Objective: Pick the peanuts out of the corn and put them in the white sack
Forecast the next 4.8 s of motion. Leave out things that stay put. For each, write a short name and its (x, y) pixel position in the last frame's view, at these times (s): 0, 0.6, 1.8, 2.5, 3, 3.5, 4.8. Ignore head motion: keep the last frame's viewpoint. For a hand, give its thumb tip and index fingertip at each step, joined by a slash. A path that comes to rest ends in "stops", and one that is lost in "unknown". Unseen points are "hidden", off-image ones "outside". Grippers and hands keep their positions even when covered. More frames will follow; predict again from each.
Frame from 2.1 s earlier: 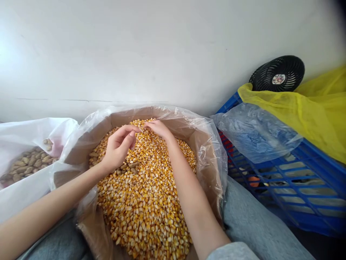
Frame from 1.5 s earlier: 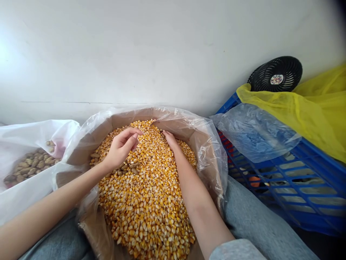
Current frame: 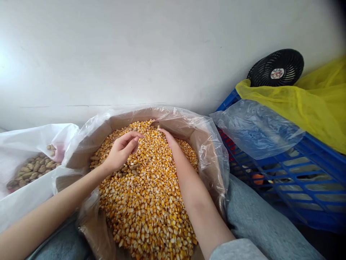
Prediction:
left hand: (137, 139)/(142, 139) (124, 129)/(130, 128) (122, 129)/(128, 128) (124, 129)/(129, 129) (125, 129)/(130, 129) (121, 127)/(127, 127) (124, 130)/(130, 129)

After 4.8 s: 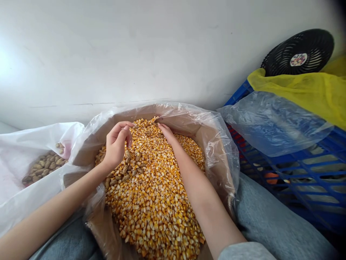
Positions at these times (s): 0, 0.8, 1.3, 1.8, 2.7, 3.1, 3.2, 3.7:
right hand: (158, 124)/(156, 125) (151, 123)/(149, 124) (130, 127)/(127, 131) (134, 125)/(129, 126) (150, 124)/(148, 125) (147, 123)/(146, 125) (147, 122)/(145, 125) (149, 124)/(148, 126)

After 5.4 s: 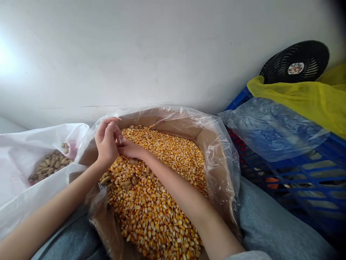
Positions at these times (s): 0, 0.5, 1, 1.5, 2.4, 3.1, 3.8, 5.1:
left hand: (113, 123)/(118, 122) (117, 125)/(123, 125) (117, 125)/(122, 124) (118, 125)/(124, 124) (113, 123)/(118, 122) (111, 123)/(117, 122) (111, 123)/(116, 122) (115, 131)/(121, 130)

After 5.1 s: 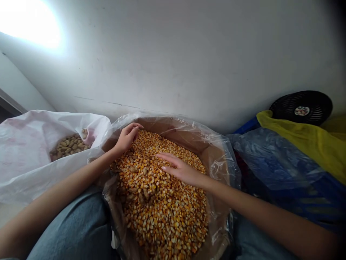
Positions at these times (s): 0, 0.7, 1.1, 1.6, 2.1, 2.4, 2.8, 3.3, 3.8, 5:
handful of peanuts: hidden hidden hidden (175, 176) (180, 178) (182, 179) (186, 185) (193, 194) (174, 193) (168, 191)
handful of peanuts: hidden hidden hidden hidden hidden hidden hidden (130, 166) (132, 163) (124, 160)
left hand: (139, 128)/(142, 128) (151, 173)/(159, 165) (147, 162)/(152, 163) (148, 206)/(146, 200) (140, 211)/(139, 205) (134, 217)/(136, 209) (129, 210)/(129, 207) (138, 159)/(134, 167) (141, 173)/(138, 167) (132, 142)/(130, 157)
right hand: (164, 168)/(156, 157) (163, 192)/(156, 191) (162, 191)/(165, 193) (171, 167)/(168, 176) (162, 182)/(163, 179) (172, 167)/(170, 177) (174, 199)/(174, 194) (182, 192)/(179, 193) (168, 185)/(165, 189) (160, 182)/(159, 186)

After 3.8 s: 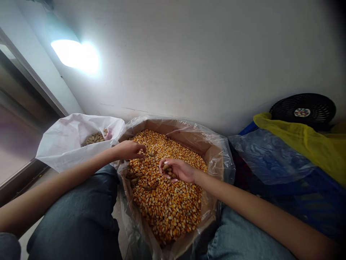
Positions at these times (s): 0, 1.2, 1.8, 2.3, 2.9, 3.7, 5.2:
handful of peanuts: (170, 172) (166, 170) (168, 163) (173, 158) (170, 159) (151, 141) hidden
handful of peanuts: (140, 152) (134, 147) (142, 147) (146, 142) (120, 141) (86, 140) hidden
left hand: (146, 158)/(144, 155) (141, 134)/(139, 145) (149, 148)/(143, 151) (151, 146)/(149, 145) (145, 149)/(142, 150) (83, 124)/(81, 117) (141, 143)/(141, 143)
right hand: (166, 165)/(163, 169) (160, 163)/(159, 167) (163, 156)/(164, 159) (168, 152)/(169, 154) (164, 153)/(168, 155) (142, 134)/(147, 138) (146, 151)/(144, 148)

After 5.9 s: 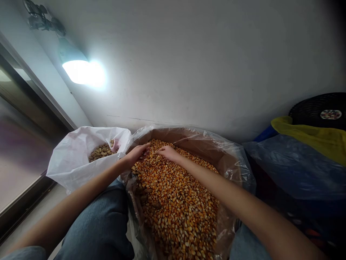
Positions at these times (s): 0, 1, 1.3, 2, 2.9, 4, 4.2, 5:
handful of peanuts: hidden hidden (172, 157) (172, 159) (170, 186) (169, 184) (165, 186) (166, 179)
handful of peanuts: hidden hidden hidden hidden hidden (135, 162) (135, 166) (118, 151)
left hand: (150, 146)/(150, 155) (155, 160)/(150, 164) (151, 184)/(151, 182) (149, 194)/(147, 193) (149, 181)/(144, 184) (141, 152)/(138, 162) (140, 168)/(137, 168) (127, 157)/(125, 158)
right hand: (156, 153)/(159, 155) (156, 165)/(157, 161) (166, 154)/(166, 157) (168, 152)/(165, 158) (162, 178)/(161, 183) (160, 173)/(162, 180) (153, 179)/(157, 180) (155, 171)/(158, 174)

